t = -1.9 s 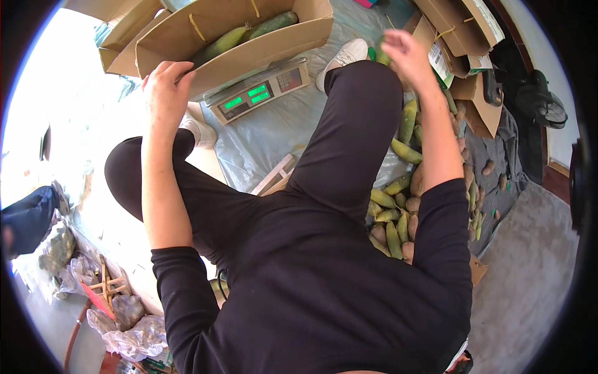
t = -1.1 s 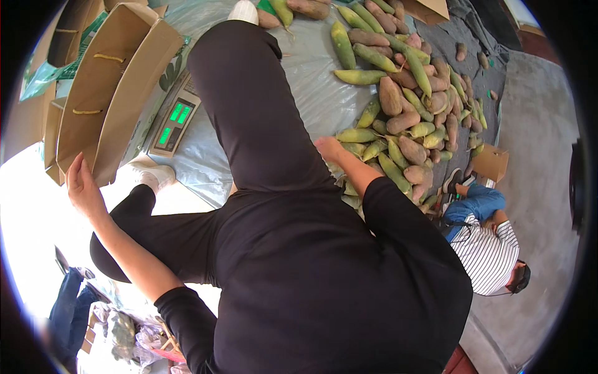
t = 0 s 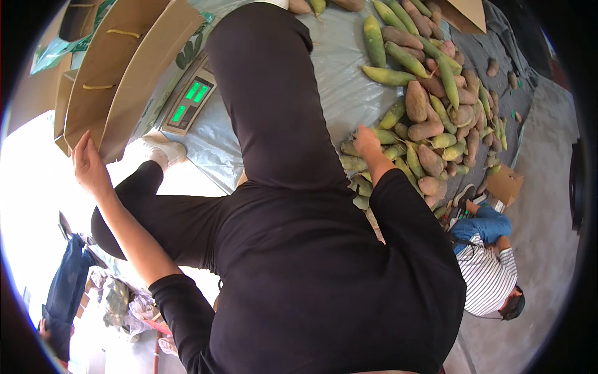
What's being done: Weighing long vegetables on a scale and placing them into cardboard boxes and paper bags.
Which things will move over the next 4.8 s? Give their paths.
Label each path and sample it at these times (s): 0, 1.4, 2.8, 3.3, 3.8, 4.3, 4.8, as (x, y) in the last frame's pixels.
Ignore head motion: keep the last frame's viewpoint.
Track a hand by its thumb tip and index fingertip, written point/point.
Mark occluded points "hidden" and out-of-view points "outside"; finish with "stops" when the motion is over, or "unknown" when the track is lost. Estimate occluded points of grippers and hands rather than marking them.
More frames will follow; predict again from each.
left hand: (88, 141)/(88, 132) (89, 144)/(79, 137) (101, 136)/(79, 137) (80, 151)/(68, 151) (81, 148)/(69, 147) (81, 151)/(68, 152) (90, 145)/(73, 147)
right hand: (358, 139)/(360, 133) (413, 74)/(406, 81) outside (351, 107)/(350, 108) (337, 156)/(335, 148) (341, 160)/(338, 149) (358, 131)/(362, 119)

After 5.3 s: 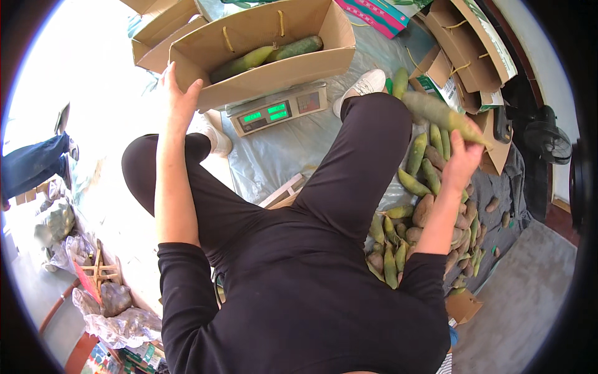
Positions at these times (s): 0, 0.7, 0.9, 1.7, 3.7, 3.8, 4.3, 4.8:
long green radish: (443, 115) (244, 66) stops
left hand: (196, 80)/(172, 62) (200, 80)/(173, 64) (196, 79)/(172, 61) (198, 78)/(175, 61) (200, 77)/(185, 59) unknown
right hand: (456, 131)/(467, 119) (350, 27)/(353, 18) (366, 28)/(363, 30) (358, 39)/(358, 18) unknown

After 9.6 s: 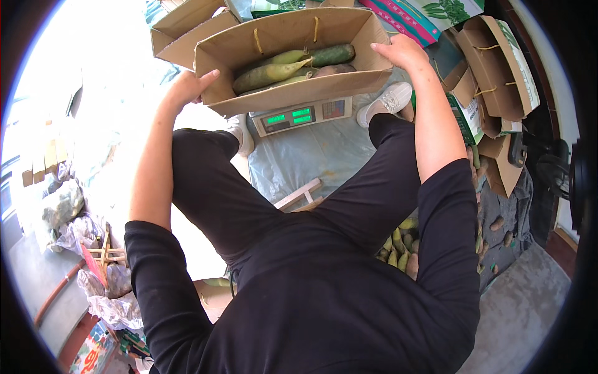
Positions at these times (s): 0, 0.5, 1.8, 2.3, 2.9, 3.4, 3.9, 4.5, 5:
cardboard gift box with yellow handles: (292, 64) (292, 64) (262, 58) (157, 146) (182, 243) (182, 243) (182, 243) (182, 243) hidden
left hand: (218, 73)/(203, 93) (211, 79)/(204, 92) (188, 83)/(180, 87) (139, 191)/(142, 191) (168, 269)/(168, 271) (197, 169)/(190, 160) (221, 197)/(218, 187) (229, 216)/(230, 207) (217, 226)/(217, 217)
right hand: (375, 47)/(389, 47) (377, 47)/(387, 48) (367, 35)/(376, 39) (209, 72)/(222, 67) (181, 184)/(184, 176) (330, 55)/(333, 56) (351, 84)/(347, 81) (334, 83)/(330, 79) (331, 84)/(330, 79)

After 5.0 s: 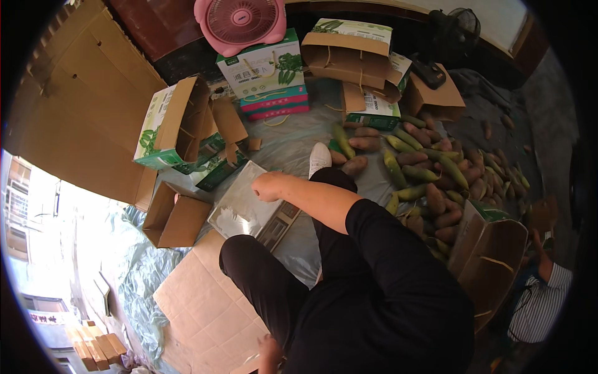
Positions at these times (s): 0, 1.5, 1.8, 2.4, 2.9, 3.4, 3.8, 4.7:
cardboard gift box with yellow handles: (486, 266) (438, 238) (434, 229) (307, 117) (234, 192) stops
left hand: (278, 343)/(275, 337) (234, 244)/(225, 232) (231, 247)/(221, 234) (230, 247)/(217, 231) (220, 249)/(197, 226) (221, 249)/(202, 226) (219, 245)/(204, 225) unknown
right hand: (264, 197)/(262, 194) (437, 204)/(453, 190) (432, 206)/(433, 202) (312, 148)/(306, 134) (237, 228)/(237, 229) (241, 221)/(235, 216) (290, 156)/(284, 147) (367, 240)/(367, 236)

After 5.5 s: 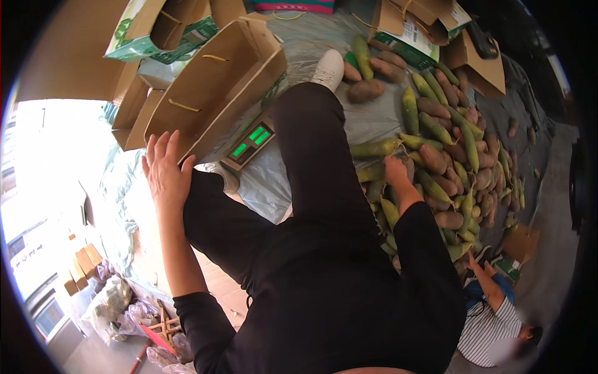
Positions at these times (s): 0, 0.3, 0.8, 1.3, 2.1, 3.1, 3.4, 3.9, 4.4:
long green radish: (372, 173) (374, 175) (384, 55) (239, 77) (244, 85) stops
green and white printed gift box: (472, 365) (472, 365) (472, 365) (472, 365) (472, 365) (434, 124) (436, 113) outside outside
left hand: (187, 158)/(174, 132) (189, 160)/(176, 136) (207, 142)/(206, 126) (207, 142)/(210, 139) (213, 141)/(210, 134) (207, 144)/(211, 139) (208, 143)/(211, 141) (208, 149)/(207, 145) (207, 145)/(208, 140)
right hand: (388, 171)/(387, 161) (382, 181)/(386, 167) (407, 67)/(415, 53) (237, 75)/(241, 57) (360, 121)/(360, 115) (452, 156)/(451, 152) (450, 137)/(451, 131) (495, 7)/(492, 1) (424, 45)/(427, 42)

